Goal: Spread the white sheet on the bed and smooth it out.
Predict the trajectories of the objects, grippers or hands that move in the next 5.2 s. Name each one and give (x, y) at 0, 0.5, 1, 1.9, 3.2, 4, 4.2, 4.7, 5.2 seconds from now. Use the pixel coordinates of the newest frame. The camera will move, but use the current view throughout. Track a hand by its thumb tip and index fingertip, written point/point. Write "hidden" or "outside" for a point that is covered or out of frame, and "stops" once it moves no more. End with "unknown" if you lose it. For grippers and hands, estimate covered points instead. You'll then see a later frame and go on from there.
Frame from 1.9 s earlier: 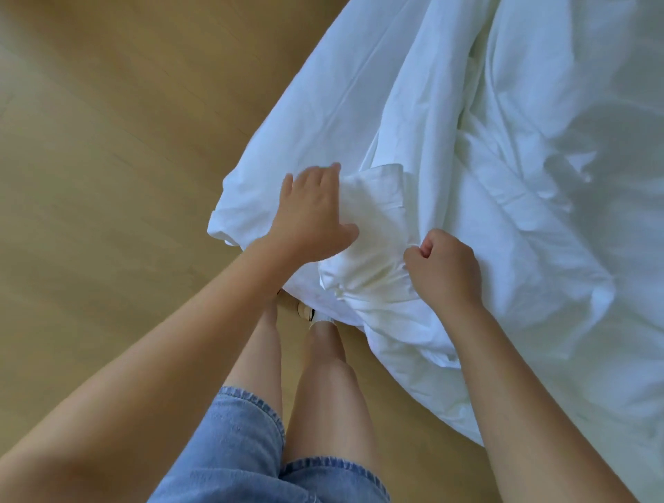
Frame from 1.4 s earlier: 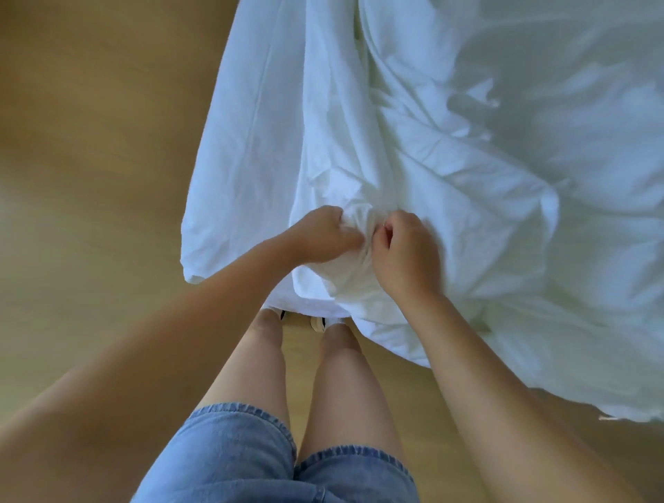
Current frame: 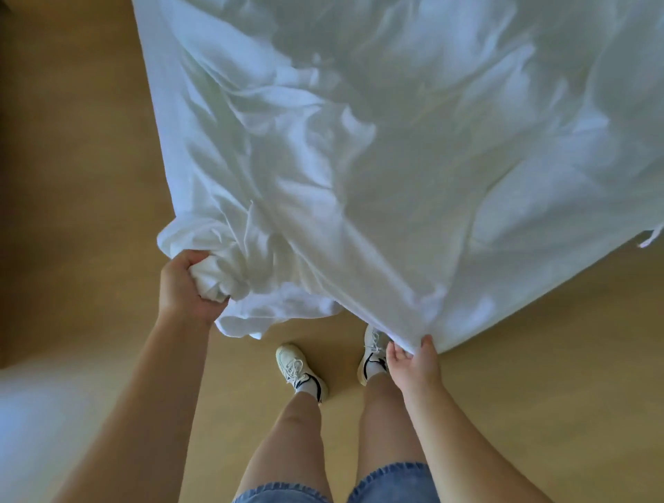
white sheet (duvet cover): (405, 156) (282, 154) (279, 179) (288, 89) (348, 103) (328, 77) (332, 91) (321, 123) (313, 122)
left hand: (215, 262)/(215, 249) (158, 308)/(173, 292) (173, 356)/(156, 357) (210, 103)/(223, 112) (313, 142)/(314, 155) (302, 122)/(309, 130) (304, 133)/(311, 134) (226, 194)/(218, 216) (201, 187)/(188, 201)
right hand: (416, 330)/(405, 323) (182, 240)/(217, 256) (212, 330)/(223, 344) (333, 122)/(340, 132) (313, 129)/(310, 137) (292, 119)/(282, 129) (352, 108)/(347, 104) (324, 143)/(336, 137) (241, 172)/(275, 186)

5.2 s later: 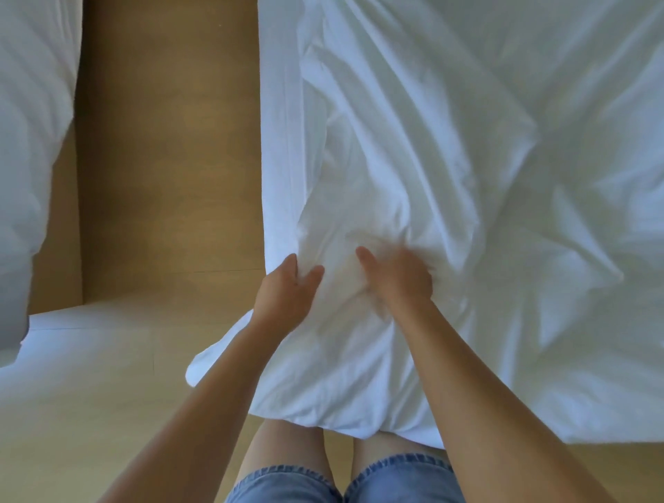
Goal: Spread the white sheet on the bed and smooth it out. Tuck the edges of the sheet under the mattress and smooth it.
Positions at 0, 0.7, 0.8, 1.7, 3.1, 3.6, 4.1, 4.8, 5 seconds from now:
white sheet (duvet cover): (472, 213) (419, 212) (401, 214) (429, 225) (439, 238) (421, 257) (423, 248) (352, 0) (352, 0)
left hand: (318, 264)/(302, 280) (174, 275)/(161, 301) (172, 277)/(165, 294) (191, 371)/(198, 389) (236, 316)/(234, 315) (235, 350)/(246, 334) (203, 364)/(187, 377) outside/(4, 160) outside/(9, 77)
right hand: (362, 244)/(391, 256) (202, 293)/(218, 315) (202, 274)/(213, 292) (225, 277)/(221, 296) (277, 305)/(268, 327) (281, 349)/(288, 357) (270, 381)/(274, 389) (51, 145)/(72, 154) (51, 24)/(72, 39)

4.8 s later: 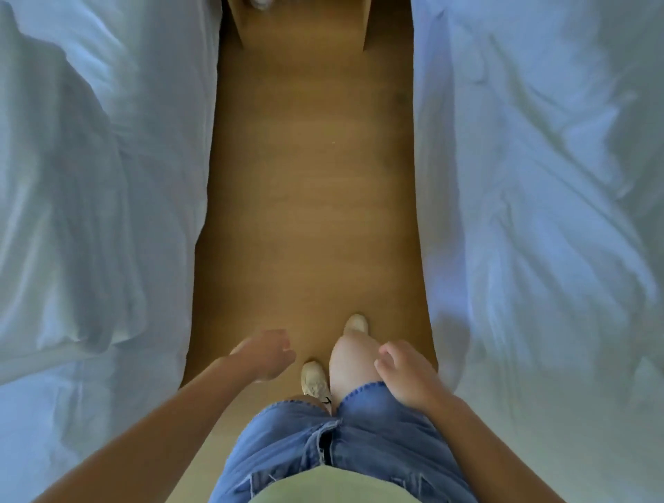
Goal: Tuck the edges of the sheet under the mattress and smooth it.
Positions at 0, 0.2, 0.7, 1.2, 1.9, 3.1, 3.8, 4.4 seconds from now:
white sheet (duvet cover): (565, 239) (565, 239) (565, 239) (565, 239) outside outside outside outside
left hand: (292, 348)/(288, 344) (305, 262)/(298, 268) (325, 27)/(324, 17) outside outside outside outside outside
right hand: (377, 355)/(377, 354) (373, 243)/(369, 245) (399, 24)/(399, 42) outside outside outside outside outside

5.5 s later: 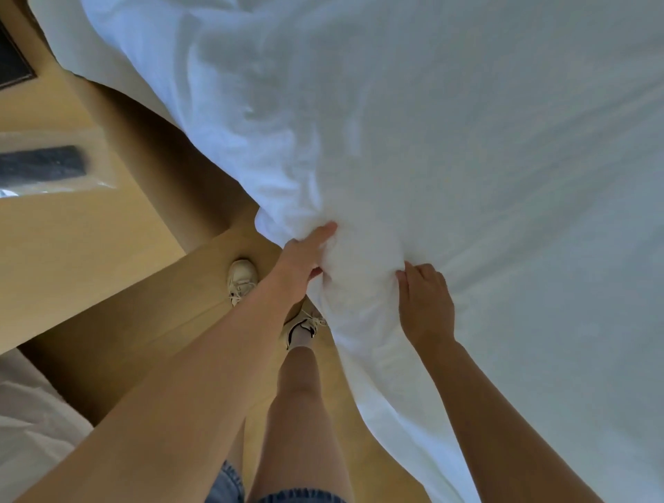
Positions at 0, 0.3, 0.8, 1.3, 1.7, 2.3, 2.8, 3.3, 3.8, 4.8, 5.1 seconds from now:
white sheet (duvet cover): (467, 207) (480, 225) (509, 228) (504, 214) (514, 203) (482, 204) (477, 210) (452, 229) (401, 259) (417, 172) (414, 121)
left hand: (331, 226)/(327, 229) (332, 254)/(348, 249) (323, 252)/(319, 256) (327, 269)/(338, 287) (422, 232)/(426, 250) (352, 265)/(346, 275) (362, 273)/(329, 269) (352, 308)/(343, 306) (268, 256)/(264, 254) (256, 177)/(260, 176) (252, 118)/(246, 127)
right hand: (403, 270)/(406, 266) (405, 272)/(402, 279) (453, 279)/(444, 285) (463, 250)/(459, 261) (579, 230)/(562, 235) (405, 258)/(406, 255) (490, 233)/(491, 248) (439, 238)/(444, 252) (326, 319)/(339, 315) (325, 180)/(351, 149) (338, 156)/(349, 159)

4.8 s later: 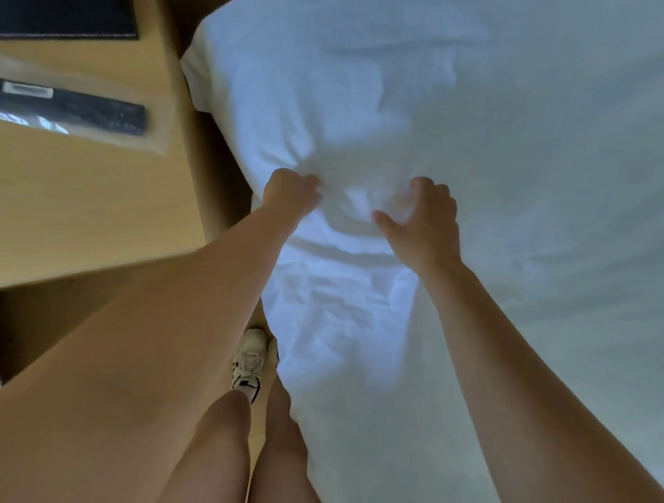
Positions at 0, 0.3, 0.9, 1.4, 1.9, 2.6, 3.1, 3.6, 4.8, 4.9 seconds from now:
white sheet (duvet cover): (477, 228) (484, 178) (442, 143) (393, 166) (487, 242) (546, 363) (528, 392) (520, 502) outside outside
left hand: (306, 190)/(310, 190) (325, 132)/(314, 140) outside outside (405, 332)/(380, 281) (425, 349)/(429, 344) (436, 482)/(425, 431) outside outside outside
right hand: (379, 210)/(412, 188) (396, 192)/(405, 199) (402, 15)/outside outside (427, 342)/(437, 322) (462, 371)/(454, 355) (481, 424)/(500, 411) outside outside outside

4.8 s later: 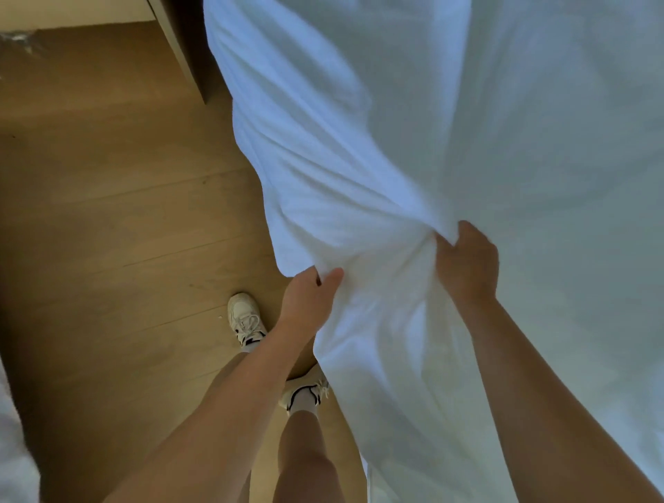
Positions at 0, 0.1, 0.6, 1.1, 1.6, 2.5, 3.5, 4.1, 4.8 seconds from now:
white sheet (duvet cover): (477, 207) (485, 202) (448, 220) (446, 268) (459, 329) (494, 384) (492, 444) outside outside
left hand: (340, 267)/(331, 292) (342, 258)/(332, 274) (298, 281)/(293, 273) (319, 310)/(326, 317) (337, 333)/(328, 340) (378, 417)/(363, 393) (364, 471)/(339, 474) outside outside
right hand: (438, 229)/(445, 243) (460, 218)/(459, 233) (409, 242)/(425, 258) (366, 353)/(404, 332) (501, 332)/(503, 335) (515, 393)/(527, 396) (522, 450)/(533, 448) outside outside

